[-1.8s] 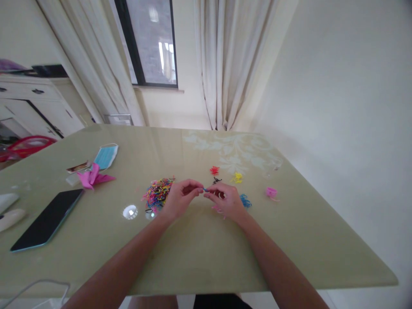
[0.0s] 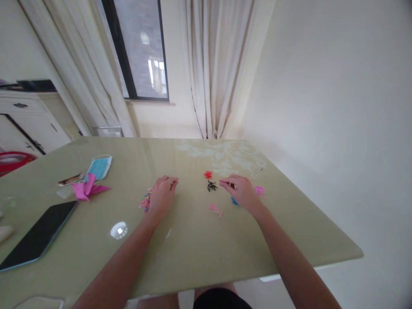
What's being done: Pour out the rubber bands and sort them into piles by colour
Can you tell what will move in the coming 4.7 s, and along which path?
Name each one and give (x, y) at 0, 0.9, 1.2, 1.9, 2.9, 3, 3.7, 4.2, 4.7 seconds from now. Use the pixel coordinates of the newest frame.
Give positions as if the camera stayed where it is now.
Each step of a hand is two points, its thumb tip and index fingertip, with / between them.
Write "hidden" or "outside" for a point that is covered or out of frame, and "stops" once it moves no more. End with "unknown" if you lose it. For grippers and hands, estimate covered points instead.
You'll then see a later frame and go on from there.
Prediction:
yellow rubber band: (178, 179) (203, 183) (207, 183) (230, 176) hidden hidden hidden hidden hidden
pink rubber band: hidden hidden hidden hidden (199, 188) (199, 188) (211, 187) (210, 205) hidden
left hand: (176, 181)/(180, 182) (181, 185)/(183, 180) (175, 188)/(171, 188) (175, 185)/(174, 186) (197, 187)/(199, 189) (195, 185)/(199, 186) (170, 188)/(170, 192) (173, 184)/(174, 187) (181, 183)/(181, 184)
right hand: (221, 182)/(218, 183) (205, 186)/(204, 187) (210, 184)/(210, 185) (232, 173)/(230, 174) (199, 190)/(199, 192) (200, 189)/(200, 192) (210, 187)/(211, 190) (211, 203)/(214, 207) (208, 196)/(208, 200)

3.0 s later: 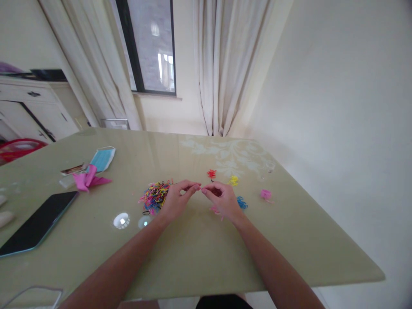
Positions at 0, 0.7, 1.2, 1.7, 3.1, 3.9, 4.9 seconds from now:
pink rubber band: (201, 188) (214, 189) (212, 206) hidden hidden hidden hidden
yellow rubber band: hidden hidden hidden hidden (204, 190) (224, 187) (231, 181)
left hand: (197, 185)/(201, 185) (171, 185)/(171, 189) (174, 181)/(175, 184) (182, 180)/(183, 182) (201, 191)/(202, 191) (183, 190)/(183, 193) (197, 185)/(196, 185)
right hand: (202, 189)/(202, 192) (212, 189)/(214, 191) (213, 204)/(215, 209) (210, 197)/(209, 201) (207, 190)/(206, 192) (225, 189)/(225, 187) (230, 176)/(230, 178)

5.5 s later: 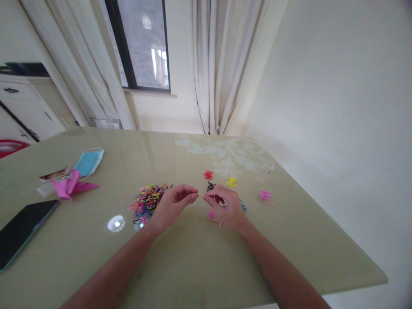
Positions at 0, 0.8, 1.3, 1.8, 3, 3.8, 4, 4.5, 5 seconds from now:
yellow rubber band: (202, 197) (218, 195) (233, 177) hidden hidden hidden hidden hidden hidden
black rubber band: hidden hidden hidden (194, 187) (217, 197) (216, 187) (213, 186) hidden hidden
left hand: (199, 195)/(197, 194) (172, 189)/(172, 190) (171, 187)/(172, 190) (191, 190)/(193, 189) (172, 189)/(172, 186) (197, 274)/(198, 274) (202, 281)/(213, 275) (166, 188)/(165, 191) (166, 185)/(166, 189)
right hand: (204, 196)/(204, 199) (223, 196)/(218, 203) (236, 174)/(234, 176) (235, 177)/(233, 179) (222, 195)/(222, 198) (217, 184)/(216, 186) (215, 185)/(213, 187) stops

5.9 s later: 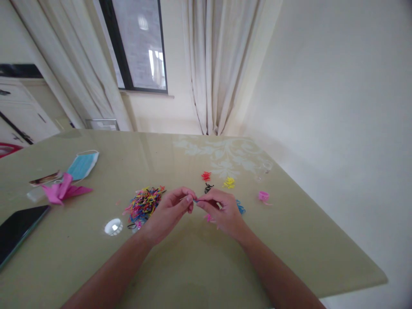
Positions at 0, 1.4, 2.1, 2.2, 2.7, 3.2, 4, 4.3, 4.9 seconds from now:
blue rubber band: (195, 201) (236, 203) hidden hidden hidden hidden hidden hidden hidden
black rubber band: hidden hidden hidden hidden hidden (198, 197) (220, 195) (218, 197) (209, 190)
left hand: (195, 197)/(195, 200) (234, 202)/(236, 203) (162, 190)/(163, 194) (163, 190)/(163, 193) (168, 186)/(169, 187) (199, 195)/(197, 196) (177, 192)/(178, 195) (173, 191)/(176, 195) (182, 191)/(181, 195)
right hand: (198, 203)/(196, 204) (239, 171)/(232, 177) (222, 180)/(217, 187) (220, 181)/(215, 188) (216, 185)/(211, 192) (198, 203)/(199, 201) (219, 199)/(221, 197) (221, 198)/(220, 196) (210, 189)/(207, 190)

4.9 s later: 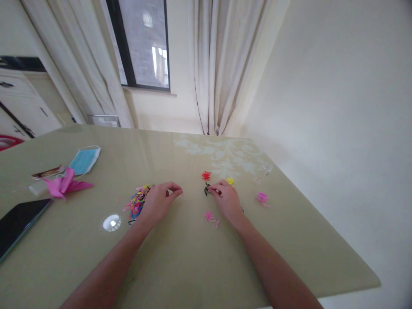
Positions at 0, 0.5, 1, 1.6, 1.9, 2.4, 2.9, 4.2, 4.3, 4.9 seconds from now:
red rubber band: (182, 195) (194, 194) (201, 199) (207, 204) (207, 183) (207, 175) hidden hidden hidden hidden
red rubber band: hidden hidden hidden hidden hidden hidden (195, 196) (210, 194) (210, 188) (207, 174)
left hand: (182, 190)/(181, 194) (192, 192)/(191, 192) (188, 188)/(189, 190) (167, 189)/(167, 190) (167, 186)/(167, 188) (180, 180)/(179, 178) (197, 193)/(195, 192) (186, 192)/(193, 192) (181, 192)/(188, 188) (163, 188)/(164, 191)
right hand: (210, 189)/(206, 190) (199, 196)/(197, 195) (207, 202)/(204, 200) (211, 204)/(209, 202) (213, 185)/(211, 185) (210, 175)/(208, 178) (197, 199)/(198, 198) (216, 193)/(209, 200) (214, 190)/(210, 195) (209, 172)/(207, 177)

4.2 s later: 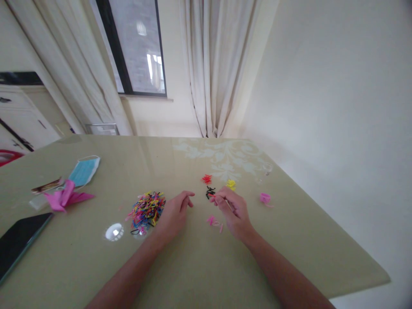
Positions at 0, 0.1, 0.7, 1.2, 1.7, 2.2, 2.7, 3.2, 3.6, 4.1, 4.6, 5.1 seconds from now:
red rubber band: (212, 198) (212, 192) (208, 177) hidden hidden hidden hidden hidden hidden hidden hidden hidden
yellow rubber band: hidden hidden hidden hidden hidden (198, 202) (212, 204) (220, 198) (232, 181) hidden hidden hidden
blue rubber band: hidden hidden hidden hidden hidden hidden hidden hidden hidden (185, 199) (199, 203) (183, 197)
left hand: (188, 197)/(195, 197) (183, 197)/(189, 193) (164, 194)/(166, 197) (169, 192)/(172, 193) (172, 191)/(172, 191) (198, 203)/(198, 202) (193, 204)/(194, 201) (176, 201)/(178, 204) (173, 199)/(174, 201) (184, 195)/(186, 196) (199, 202)/(199, 201) (182, 196)/(185, 195)
right hand: (218, 197)/(211, 204) (216, 193)/(212, 199) (210, 175)/(208, 180) (217, 182)/(212, 181) (211, 191)/(206, 192) (200, 202)/(199, 203) (215, 199)/(214, 203) (224, 198)/(222, 203) (234, 178)/(233, 181) (236, 175)/(233, 176) (202, 204)/(203, 205) (211, 198)/(210, 201)

